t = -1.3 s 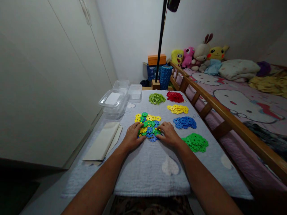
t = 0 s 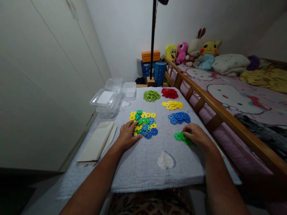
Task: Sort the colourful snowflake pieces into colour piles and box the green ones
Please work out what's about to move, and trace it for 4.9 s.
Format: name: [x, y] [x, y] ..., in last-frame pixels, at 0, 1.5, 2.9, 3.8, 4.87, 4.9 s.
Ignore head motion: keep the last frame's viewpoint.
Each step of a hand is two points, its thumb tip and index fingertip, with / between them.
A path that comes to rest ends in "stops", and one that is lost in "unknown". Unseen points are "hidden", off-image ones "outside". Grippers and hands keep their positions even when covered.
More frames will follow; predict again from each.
blue snowflake piece: [154, 131] [187, 116] hidden hidden hidden hidden
blue snowflake piece: hidden hidden [147, 127] [174, 117] hidden hidden
left hand: [140, 135]/[139, 123] [135, 137]/[133, 124] [132, 129]/[132, 123] [140, 139]/[136, 123] [136, 135]/[131, 122] [136, 135]/[131, 123]
right hand: [184, 133]/[183, 134] [189, 116]/[188, 116] [149, 129]/[148, 129] [172, 118]/[172, 115] [152, 131]/[150, 126] [152, 131]/[150, 126]

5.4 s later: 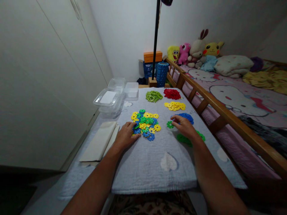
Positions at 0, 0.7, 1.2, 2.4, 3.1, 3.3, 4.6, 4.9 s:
green snowflake piece: [170, 124] [182, 134] hidden hidden hidden hidden hidden hidden
yellow snowflake piece: [157, 128] [157, 128] [157, 127] [181, 105] hidden hidden hidden hidden
blue snowflake piece: hidden hidden hidden hidden [156, 120] [156, 121] [182, 116] hidden
left hand: [139, 134]/[138, 124] [139, 135]/[138, 125] [139, 136]/[138, 125] [138, 133]/[137, 124] [141, 135]/[136, 122] [145, 141]/[138, 122] [145, 137]/[142, 118] [144, 137]/[138, 118]
right hand: [172, 123]/[169, 122] [180, 134]/[177, 133] [158, 130]/[157, 126] [183, 106]/[181, 104] [155, 123]/[153, 118] [154, 124]/[152, 117] [180, 118]/[179, 113] [170, 118]/[169, 113]

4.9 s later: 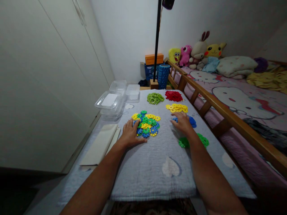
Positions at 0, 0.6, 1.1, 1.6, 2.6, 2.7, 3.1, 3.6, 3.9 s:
green snowflake piece: hidden [153, 125] [156, 123] [172, 125] [187, 137] [186, 137] hidden hidden hidden
left hand: [145, 140]/[139, 121] [148, 138]/[143, 121] [145, 132]/[142, 120] [144, 129]/[143, 121] [143, 129]/[142, 121] [143, 129]/[142, 121] [142, 129]/[142, 122] stops
right hand: [172, 120]/[171, 116] [152, 126]/[149, 123] [157, 127]/[155, 120] [173, 129]/[170, 123] [185, 141]/[181, 137] [184, 140]/[181, 137] [155, 132]/[153, 128] [147, 128]/[146, 128] [150, 125]/[147, 126]

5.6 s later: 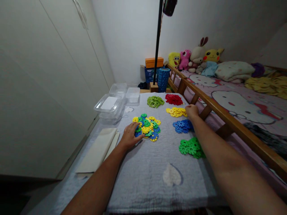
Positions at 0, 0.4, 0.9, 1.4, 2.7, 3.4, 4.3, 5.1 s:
green snowflake piece: [144, 116] [144, 116] [143, 122] [156, 121] hidden hidden hidden hidden
green snowflake piece: hidden hidden hidden hidden hidden [157, 131] [185, 137] hidden
left hand: [143, 135]/[141, 124] [145, 137]/[137, 121] [146, 140]/[139, 121] [145, 137]/[142, 123] [144, 138]/[142, 124] [146, 139]/[143, 124] [145, 137]/[142, 123] [145, 136]/[142, 123]

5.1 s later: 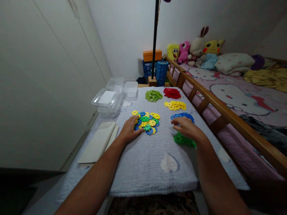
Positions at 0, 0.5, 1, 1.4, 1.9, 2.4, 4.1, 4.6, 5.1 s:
green snowflake piece: hidden [147, 128] [152, 125] [153, 125] [184, 129] [193, 133] hidden hidden hidden
right hand: [174, 127]/[170, 126] [147, 130]/[147, 127] [152, 126]/[150, 127] [156, 124]/[152, 123] [185, 126]/[184, 128] [194, 133]/[194, 134] [181, 105]/[181, 105] unknown

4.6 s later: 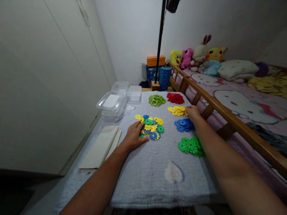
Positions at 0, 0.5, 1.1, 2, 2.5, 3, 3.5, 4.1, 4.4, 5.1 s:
green snowflake piece: [161, 129] [161, 128] [161, 128] [192, 138] [198, 137] hidden hidden hidden hidden hidden
blue snowflake piece: hidden hidden hidden [160, 129] [160, 129] [161, 128] [161, 129] [193, 122] [191, 121] hidden
left hand: [147, 139]/[146, 124] [148, 138]/[145, 124] [147, 138]/[146, 124] [147, 136]/[146, 125] [147, 136]/[146, 125] [146, 135]/[143, 123] [147, 139]/[145, 124] [146, 138]/[146, 124] [146, 138]/[145, 124] [142, 137]/[137, 123]

